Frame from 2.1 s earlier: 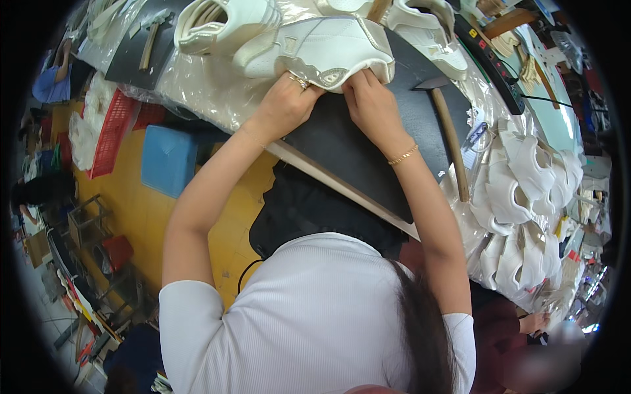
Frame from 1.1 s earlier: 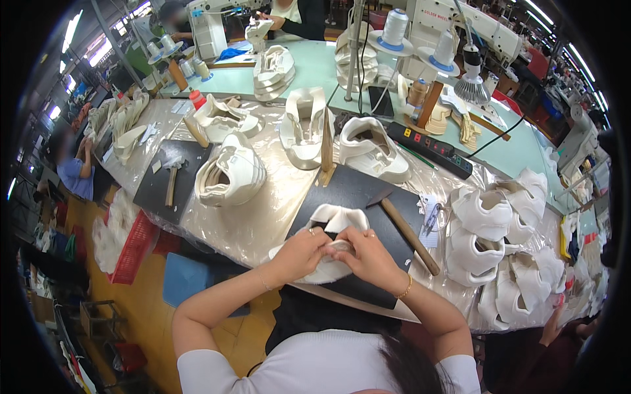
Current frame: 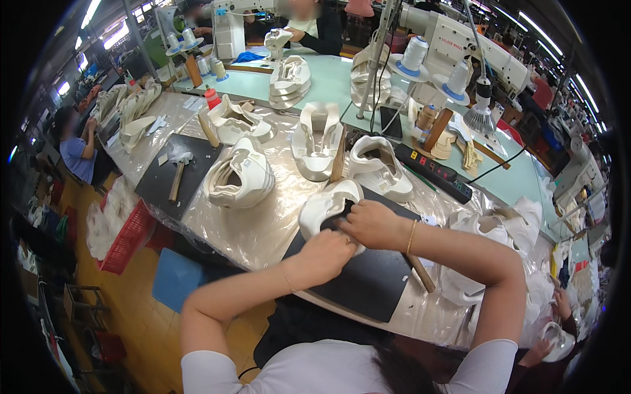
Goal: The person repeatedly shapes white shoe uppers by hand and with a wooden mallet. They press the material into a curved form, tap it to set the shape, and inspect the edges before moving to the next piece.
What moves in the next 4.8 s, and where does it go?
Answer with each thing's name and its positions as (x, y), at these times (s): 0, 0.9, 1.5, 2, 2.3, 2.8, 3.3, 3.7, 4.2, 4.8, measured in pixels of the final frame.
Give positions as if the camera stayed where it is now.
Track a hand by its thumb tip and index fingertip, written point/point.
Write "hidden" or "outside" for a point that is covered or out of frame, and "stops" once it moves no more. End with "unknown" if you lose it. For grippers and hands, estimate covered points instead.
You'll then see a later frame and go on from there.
white shoe upper: (325, 209) (352, 268) (372, 273) (371, 283) (371, 281) (370, 278) (372, 272) (360, 254) stops
left hand: (342, 261)/(346, 252) (330, 292)/(336, 281) (347, 296)/(346, 272) (352, 302)/(346, 281) (349, 306)/(344, 279) (351, 298)/(347, 274) (349, 290)/(347, 267) (336, 273)/(333, 247) (339, 274)/(333, 254) (335, 273)/(336, 249)
right hand: (353, 234)/(344, 226) (348, 278)/(347, 266) (357, 274)/(359, 268) (356, 280)/(361, 279) (352, 277)/(356, 273) (355, 270)/(359, 268) (350, 266)/(356, 264) (341, 255)/(347, 241) (348, 264)/(349, 254) (347, 251)/(351, 248)

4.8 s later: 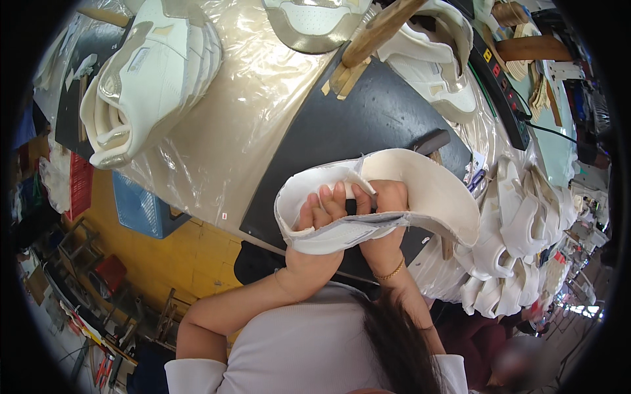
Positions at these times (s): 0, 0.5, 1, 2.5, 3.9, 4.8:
white shoe upper: (373, 202) (377, 202) (385, 204) (382, 193) (383, 210) (390, 189)
left hand: (331, 220)/(338, 186) (347, 211)/(353, 179) (348, 218)/(355, 188) (363, 218)/(371, 184) (343, 242)/(347, 231) (353, 237)/(362, 228)
right hand: (355, 188)/(363, 188) (361, 183)/(367, 187) (369, 207)/(379, 197) (365, 192)/(374, 177) (366, 239)/(363, 215) (381, 225)/(382, 213)

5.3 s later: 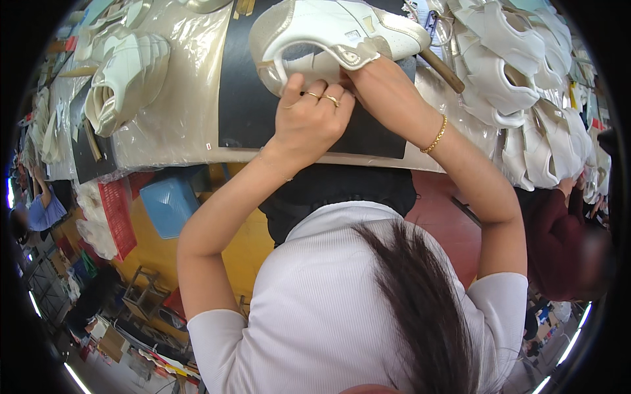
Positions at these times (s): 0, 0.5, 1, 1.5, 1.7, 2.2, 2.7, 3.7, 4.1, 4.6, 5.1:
white shoe upper: (335, 37) (324, 65) (325, 61) (331, 53) (329, 57) (340, 55) (295, 27) outside outside (276, 39) (265, 68)
wooden-handled hammer: (436, 64) (436, 64) (436, 64) (436, 64) (436, 64) (436, 64) (436, 64) (340, 30) (342, 23) (317, 53) (306, 70)
left hand: (338, 101)/(339, 94) (319, 84)/(311, 73) (323, 113)/(316, 76) (321, 111)/(320, 49) (323, 111)/(320, 48) (320, 58)/(310, 48) (269, 36)/(249, 4) outside (264, 20)/outside (264, 88)/(239, 41) (274, 122)/(234, 74)
right hand: (349, 84)/(345, 71) (328, 84)/(321, 60) (337, 103)/(340, 90) (336, 109)/(335, 97) (335, 110)/(338, 98) (417, 46)/(425, 17) (344, 36)/(337, 17) (359, 47)/(344, 9) (348, 49)/(326, 12) (341, 68)/(312, 35) (337, 83)/(302, 55)

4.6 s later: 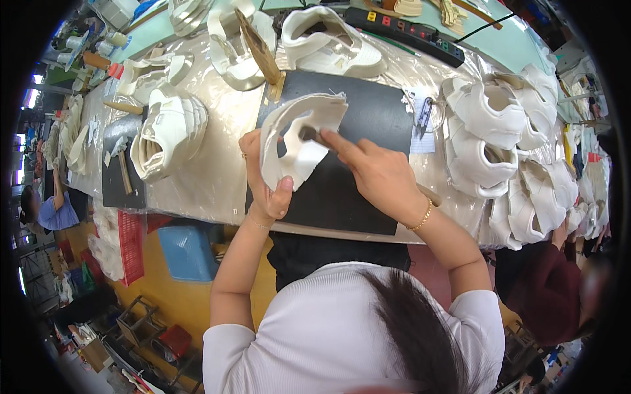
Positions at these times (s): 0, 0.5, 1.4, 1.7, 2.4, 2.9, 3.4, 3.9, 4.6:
white shoe upper: (299, 138) (289, 158) (302, 156) (312, 133) (278, 146) (267, 188) (268, 200) stops
wooden-handled hammer: (330, 144) (320, 157) (339, 162) (343, 137) (314, 149) (287, 164) (293, 179) (284, 198) (281, 175)
left hand: (288, 180)/(270, 133) (293, 203)/(264, 159) (316, 209)/(280, 160) (321, 178)/(294, 116) (292, 190)/(255, 138) (298, 233)/(262, 197) (313, 231)/(271, 206) (315, 232)/(269, 209) (304, 239)/(259, 206)
right hand: (348, 161)/(327, 134) (344, 172)/(318, 149) (352, 174)/(337, 150) (358, 156)/(344, 134) (339, 164)/(316, 141) (318, 183)/(291, 163) (315, 195)/(291, 174) (304, 222)/(280, 192) (304, 187)/(278, 170)

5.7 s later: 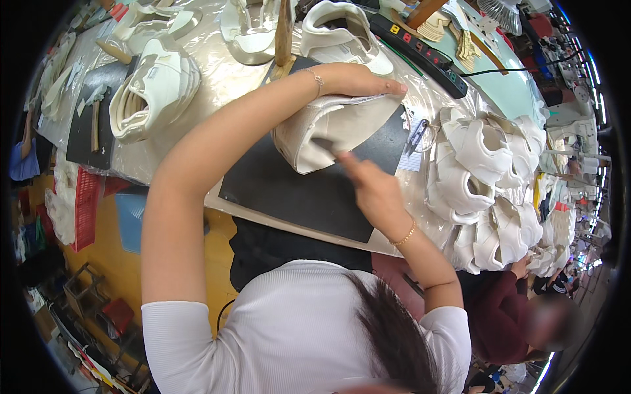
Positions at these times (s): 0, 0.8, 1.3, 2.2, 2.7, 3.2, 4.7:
white shoe upper: (325, 126) (328, 120) (332, 121) (325, 97) (267, 127) (256, 189) (304, 137)
wooden-handled hammer: (338, 155) (364, 104) (357, 115) (345, 138) (334, 140) (307, 197) (373, 129)
left hand: (409, 97)/(372, 92) (402, 79)/(373, 98) (400, 84)/(366, 103) (301, 50)/(309, 76) (241, 156)/(246, 122) (264, 233)/(243, 188) (295, 191)/(291, 168)
right hand: (353, 173)/(343, 151) (360, 136)/(352, 109) (365, 148)/(354, 121) (353, 148)/(339, 124) (336, 158)/(321, 131) (322, 196)/(305, 174) (311, 189)/(312, 157)

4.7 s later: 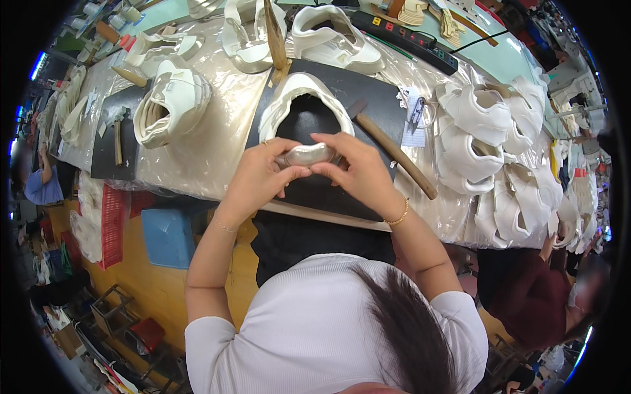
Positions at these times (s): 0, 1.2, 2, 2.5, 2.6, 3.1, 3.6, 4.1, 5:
white shoe upper: (306, 123) (317, 135) (320, 134) (319, 134) (319, 134) (319, 133) (313, 120) (318, 127) (318, 126)
left hand: (304, 172)/(299, 154) (318, 162)/(310, 146) (317, 166)/(309, 147) (322, 165)/(313, 141) (323, 168)/(314, 140) (326, 175)/(311, 147) (277, 160)/(269, 126) (304, 146)/(312, 131) (260, 131)/(289, 114)
right hand: (318, 169)/(315, 139) (332, 165)/(341, 147) (333, 179)/(350, 158) (334, 176)/(351, 150) (335, 175)/(352, 148) (339, 174)/(345, 146) (338, 170)/(348, 148) (327, 176)/(347, 160) (355, 136)/(365, 119)

